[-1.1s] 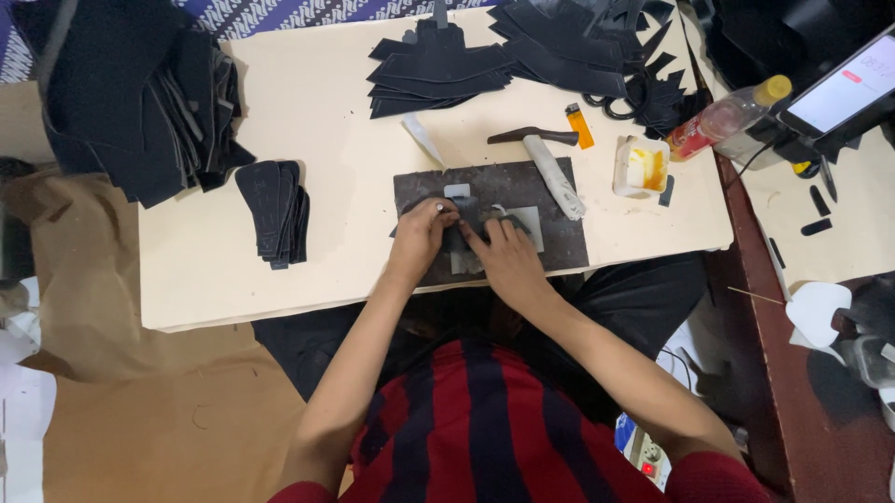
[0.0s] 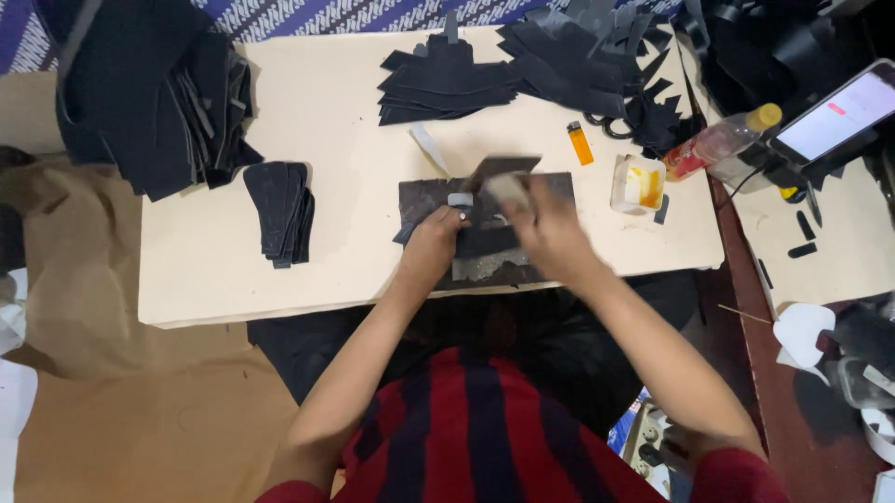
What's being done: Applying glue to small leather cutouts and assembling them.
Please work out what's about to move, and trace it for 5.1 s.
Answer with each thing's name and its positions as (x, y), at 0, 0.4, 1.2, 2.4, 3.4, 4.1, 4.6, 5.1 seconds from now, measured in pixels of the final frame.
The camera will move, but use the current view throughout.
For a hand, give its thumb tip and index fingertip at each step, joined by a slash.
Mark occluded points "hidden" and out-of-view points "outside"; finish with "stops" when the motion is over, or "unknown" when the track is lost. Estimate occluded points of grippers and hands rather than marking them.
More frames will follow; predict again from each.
hammer with white-wrapped handle: (509, 190) (522, 192) (503, 246) (511, 251) (569, 284) (569, 284) (510, 246) (593, 260)
black leather cutout: (473, 232) (471, 233) (453, 234) (464, 235) (514, 252) (503, 260) (465, 237) (480, 228)
thin metal hole punch: (461, 217) (461, 215) (388, 191) (445, 215) (462, 265) (469, 271) (426, 227) (438, 209)
left hand: (470, 220)/(462, 228) (471, 219)/(463, 230) (389, 186)/(401, 195) (459, 226)/(454, 226) (465, 259)/(468, 253) (473, 261)/(475, 261) (433, 225)/(431, 224) (453, 219)/(446, 219)
right hand: (504, 207)/(513, 188) (518, 215)/(529, 195) (501, 253)/(513, 275) (512, 253)/(512, 279) (486, 260)/(494, 254) (498, 272)/(490, 272) (507, 283)/(523, 244) (584, 268)/(600, 268)

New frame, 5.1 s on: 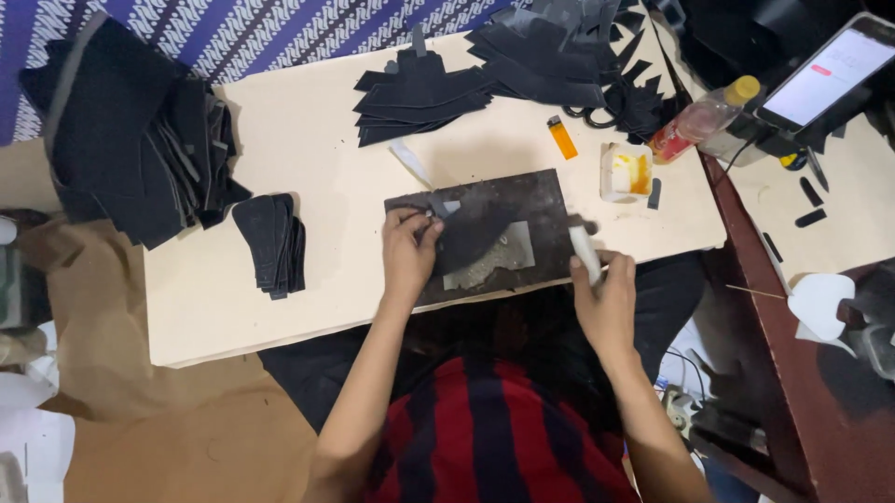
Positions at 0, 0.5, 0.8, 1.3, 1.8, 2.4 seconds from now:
hammer with white-wrapped handle: (585, 251) (549, 267) (538, 268) (511, 242) (490, 232) (546, 237)
thin metal hole punch: (427, 217) (430, 221) (439, 223) (451, 222) (451, 222) (425, 230)
left hand: (442, 224)/(436, 225) (442, 223)/(446, 221) (439, 225)/(450, 224) (454, 228)/(457, 230) (455, 227)/(454, 233) (444, 234)/(439, 235)
right hand: (577, 260)/(594, 258) (547, 273)/(552, 286) (537, 274)/(544, 285) (512, 252)/(520, 256) (489, 245)/(512, 255) (543, 252)/(560, 244)

